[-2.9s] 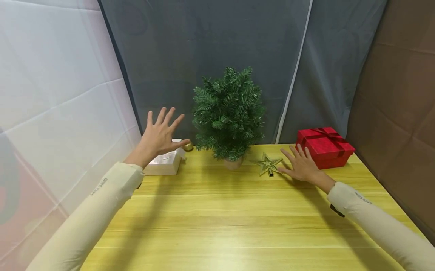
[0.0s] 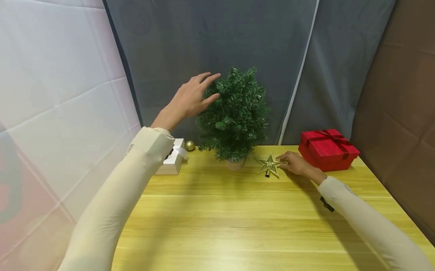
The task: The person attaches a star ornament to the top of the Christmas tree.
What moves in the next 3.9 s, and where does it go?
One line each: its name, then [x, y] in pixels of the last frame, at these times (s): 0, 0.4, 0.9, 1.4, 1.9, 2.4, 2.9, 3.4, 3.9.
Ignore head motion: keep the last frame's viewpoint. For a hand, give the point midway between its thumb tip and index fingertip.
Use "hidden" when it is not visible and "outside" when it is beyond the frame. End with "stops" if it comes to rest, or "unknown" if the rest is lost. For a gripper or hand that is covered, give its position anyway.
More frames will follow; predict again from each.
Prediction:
gold star tree topper: [270, 165] [272, 164] [275, 166] [274, 165] [276, 163] [283, 153] [294, 135] [299, 125] [297, 113]
left hand: [211, 86] [213, 89] [212, 93] stops
right hand: [268, 162] [271, 162] [274, 165] [273, 163] [276, 160] [283, 150] [295, 133] [300, 122] [298, 111]

